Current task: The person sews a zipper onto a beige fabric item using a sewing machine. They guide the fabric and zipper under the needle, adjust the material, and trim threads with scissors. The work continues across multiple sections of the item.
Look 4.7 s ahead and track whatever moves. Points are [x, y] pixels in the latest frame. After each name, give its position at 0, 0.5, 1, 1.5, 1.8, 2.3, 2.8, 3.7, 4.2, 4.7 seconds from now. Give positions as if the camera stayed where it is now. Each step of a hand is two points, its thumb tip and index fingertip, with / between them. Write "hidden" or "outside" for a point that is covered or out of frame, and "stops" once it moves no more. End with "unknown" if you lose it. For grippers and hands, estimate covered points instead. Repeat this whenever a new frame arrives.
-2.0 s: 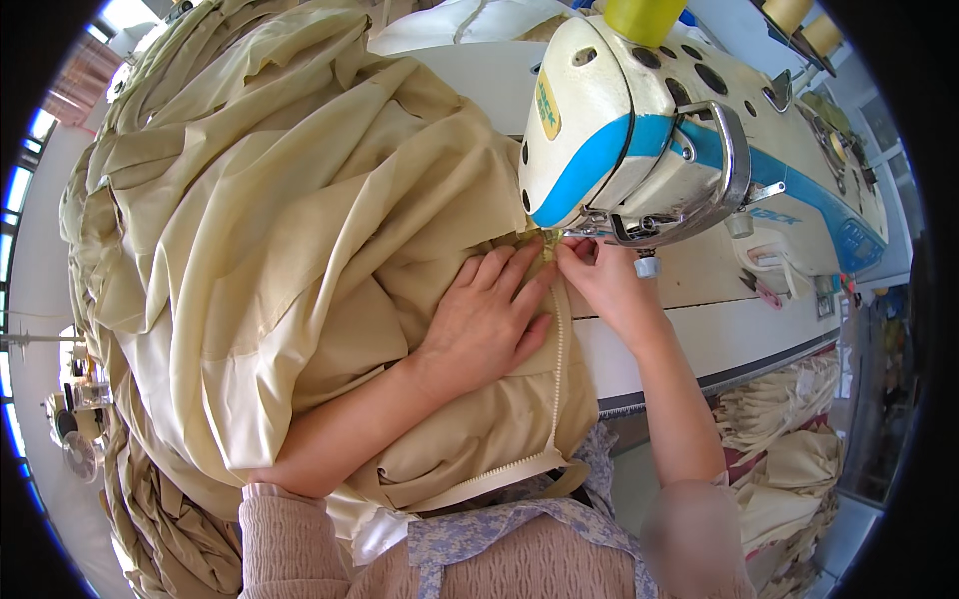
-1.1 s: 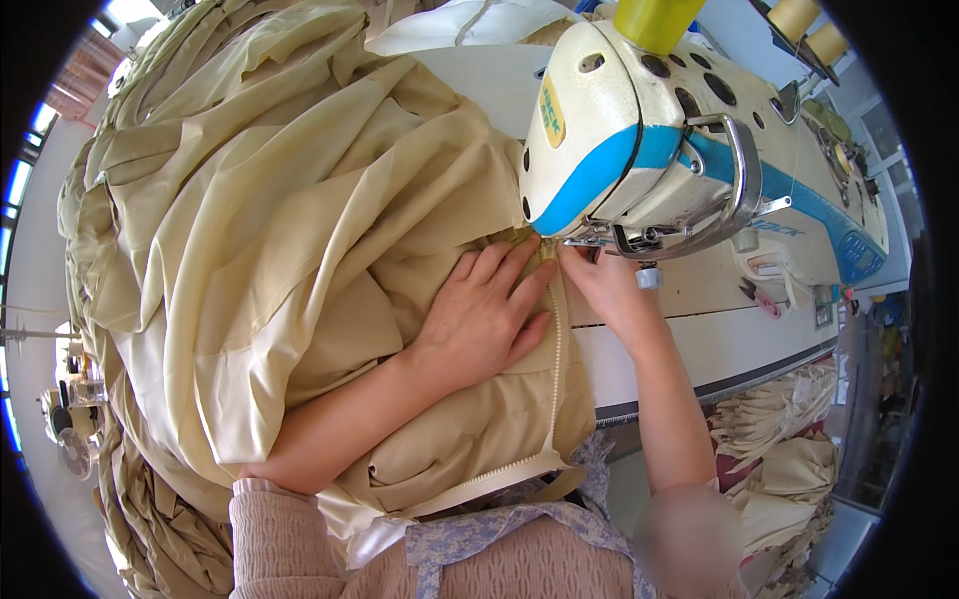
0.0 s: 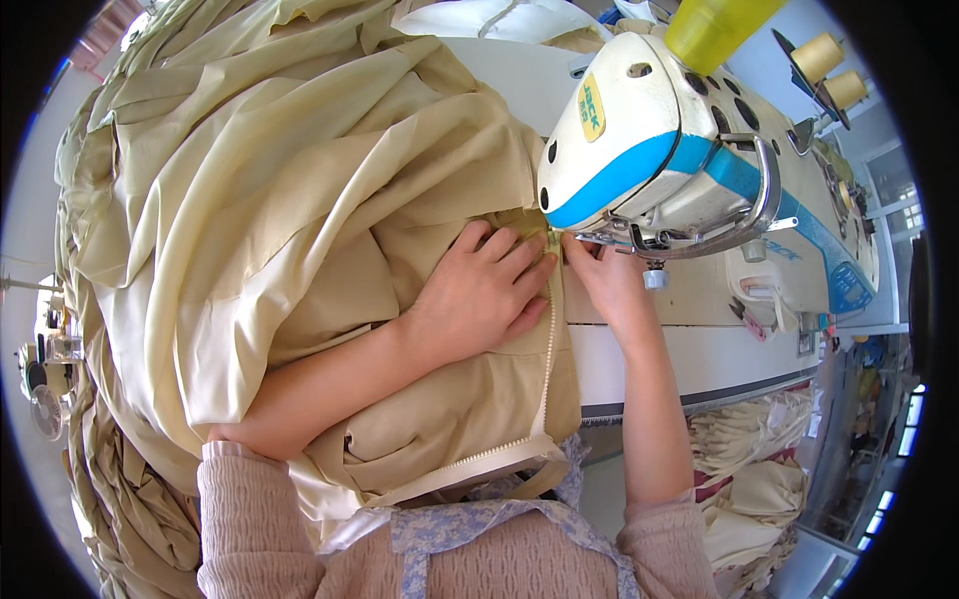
beige padded jacket: [330, 240] [331, 231] [332, 265] [342, 285] [356, 276] [364, 263] [362, 254] [362, 256] [356, 255] [357, 268]
cream zipper: [542, 407] [541, 418] [543, 424] [491, 374] [505, 367] [529, 378] [528, 374] [538, 374] [517, 365] [527, 344]
left hand: [537, 305]/[547, 262] [529, 305]/[549, 267] [507, 354]/[543, 329] [460, 305]/[487, 275] [496, 286]/[526, 270] [513, 305]/[541, 281] [522, 306]/[542, 290] [515, 360]/[540, 319] [500, 355]/[537, 315] [522, 308]/[539, 284]
right hand: [568, 242]/[577, 246] [581, 245]/[586, 259] [526, 480]/[529, 484] [527, 384]/[524, 346] [523, 373]/[514, 352] [537, 363]/[527, 326] [538, 369]/[532, 332] [555, 348]/[560, 347] [530, 313]/[537, 295] [541, 368]/[527, 330]

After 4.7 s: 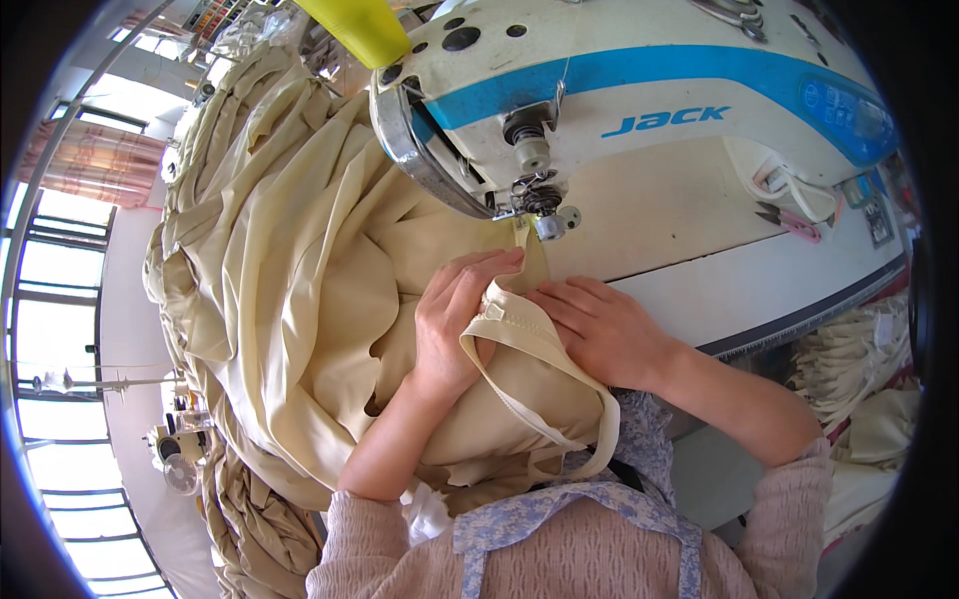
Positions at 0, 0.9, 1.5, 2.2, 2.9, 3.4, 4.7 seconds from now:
beige padded jacket: [360, 299] [365, 282] [369, 282] [359, 286] [374, 290] [368, 297] [354, 308]
cream zipper: [517, 322] [541, 327] [545, 325] [546, 311] [565, 349] [553, 368] [571, 337]
left hand: [502, 291]/[511, 266] [522, 285]/[529, 256] [524, 308]/[533, 276] [486, 303]/[495, 267] [366, 242]/[369, 217] [522, 304]/[528, 284] [349, 332]/[315, 311]
right hand: [560, 341]/[534, 309] [558, 323]/[543, 294] [571, 343]/[558, 320] [559, 354]/[514, 310] [541, 437]/[504, 414] [554, 374]/[533, 353] [546, 418]/[542, 386]

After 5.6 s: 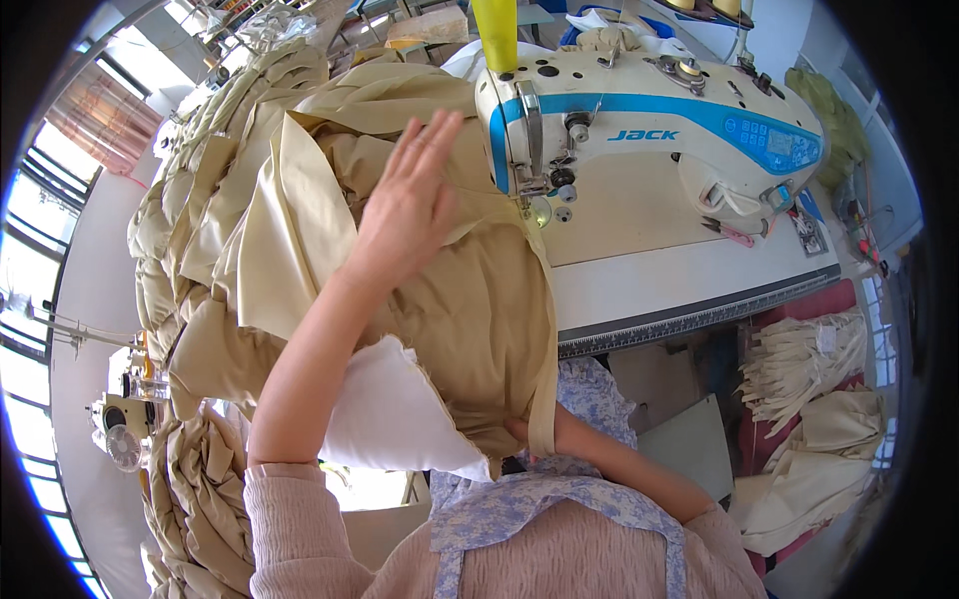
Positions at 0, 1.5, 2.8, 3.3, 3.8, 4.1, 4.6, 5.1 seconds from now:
beige padded jacket: [382, 262] [371, 257] [383, 255] [385, 244] [393, 237] [395, 234] [395, 229] [382, 233]
cream zipper: [547, 344] [533, 306] [534, 347] [521, 313] [515, 301] [525, 303] [525, 298] [533, 290]
left hand: [449, 186]/[455, 116] [513, 253]/[506, 247] [522, 312]/[554, 270] [532, 277]/[526, 264] [496, 274]/[515, 250] [510, 292]/[528, 268] [511, 278]/[526, 260] [518, 266]/[524, 252]
right hand: [500, 421]/[505, 422] [537, 359]/[537, 308] [552, 402]/[540, 374] [543, 345]/[528, 329] [539, 362]/[534, 352] [539, 350]/[530, 339] [542, 356]/[535, 346] [539, 344]/[533, 330]

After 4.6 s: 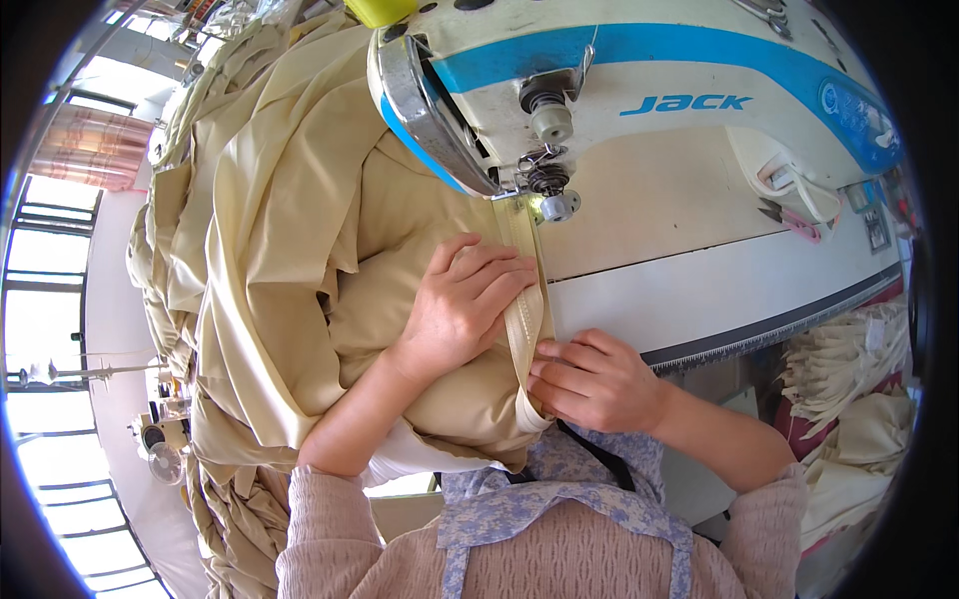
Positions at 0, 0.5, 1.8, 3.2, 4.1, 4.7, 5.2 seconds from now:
beige padded jacket: [352, 255] [344, 254] [324, 270] [346, 304] [347, 284] [338, 275] [339, 275]
cream zipper: [526, 322] [538, 308] [538, 328] [552, 383] [516, 348] [541, 340] [543, 323]
left hand: [507, 296]/[525, 275] [518, 276]/[524, 259] [511, 269]/[516, 242] [519, 316]/[548, 285] [514, 292]/[522, 264] [524, 310]/[534, 291] [526, 296]/[533, 277]
right hand: [547, 392]/[538, 380] [546, 375]/[537, 360] [534, 382]/[497, 357] [545, 482]/[515, 465] [550, 395]/[544, 393] [561, 400]/[549, 394] [561, 383]/[530, 377]

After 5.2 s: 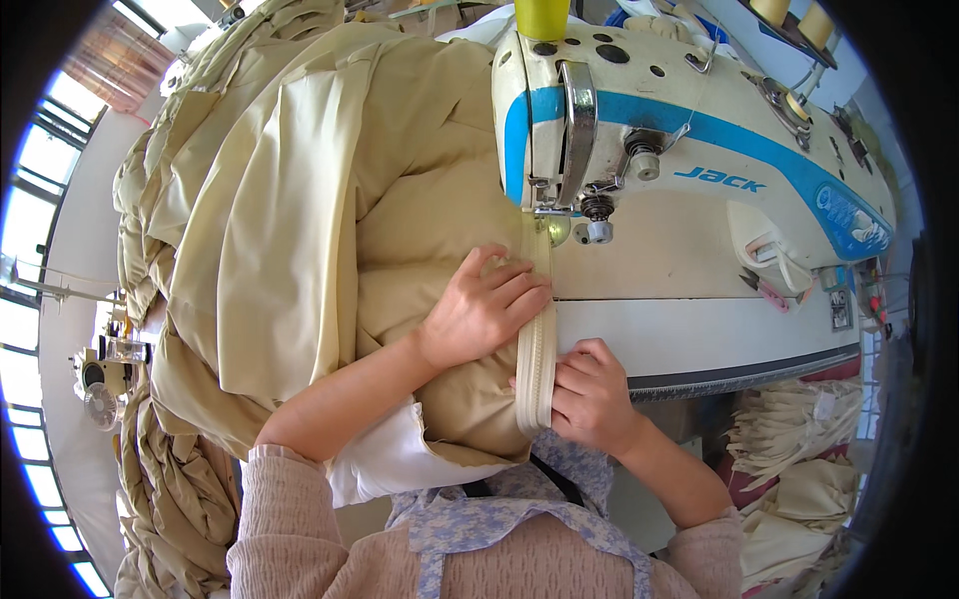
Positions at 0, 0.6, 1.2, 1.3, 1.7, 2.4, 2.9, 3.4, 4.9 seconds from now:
beige padded jacket: [352, 247] [365, 246] [364, 240] [366, 245] [343, 234] [341, 315] [319, 327] [337, 281] [303, 262]
cream zipper: [536, 337] [515, 352] [537, 348] [535, 342] [539, 307] [538, 378] [551, 455] stops
left hand: [526, 309]/[538, 293] [516, 330]/[529, 303] [532, 316]/[539, 307] [530, 307]/[537, 298] [532, 260]/[541, 245] [289, 339]/[299, 313] [363, 353]/[365, 293] [366, 517]/[372, 496] [155, 394]/[135, 358]
right hand: [542, 396]/[516, 384] [524, 421]/[513, 412] [528, 417]/[507, 404] [530, 407]/[508, 394] [531, 368]/[505, 348] [462, 482]/[471, 448] [522, 559]/[506, 528] [413, 474]/[376, 464] [452, 449]/[425, 437]

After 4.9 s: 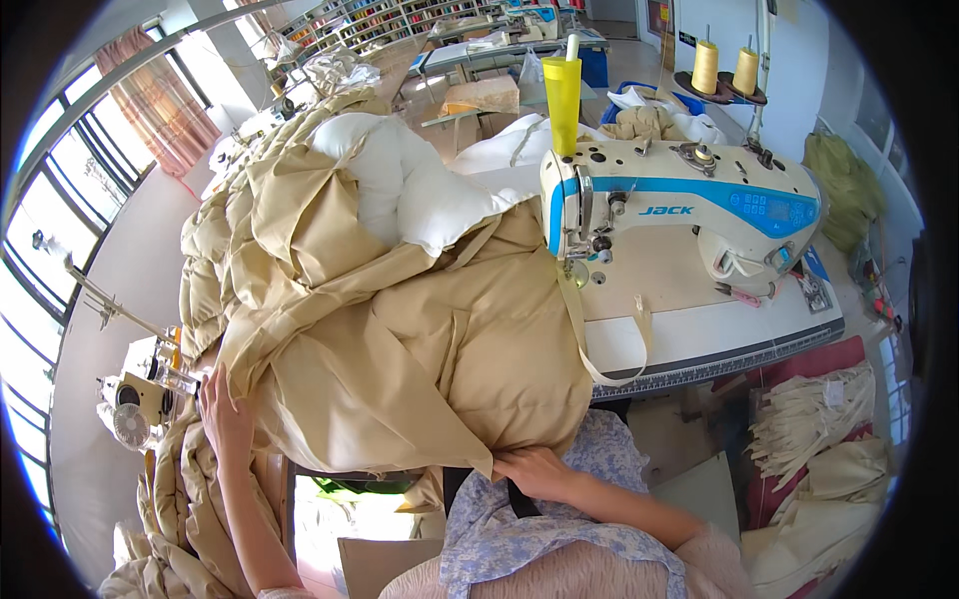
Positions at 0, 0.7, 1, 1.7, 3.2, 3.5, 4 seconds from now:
beige padded jacket: [397, 307] [416, 318] [425, 320] [432, 353] [436, 324] [445, 313] [453, 303]
cream zipper: [602, 374] [602, 374] [590, 391] [571, 426] [579, 378] [589, 347] [586, 329]
left hand: [232, 400]/[220, 364] [422, 365]/[435, 335] [564, 390]/[605, 358] [548, 449]/[573, 428] [549, 368]/[574, 338] [572, 349]/[576, 322] [560, 340]/[570, 310]
right hand: [508, 473]/[485, 463] [583, 415]/[589, 392] [578, 441]/[597, 431] [535, 514]/[525, 510] [606, 437]/[600, 411] [583, 400]/[571, 378] [582, 403]/[576, 394]

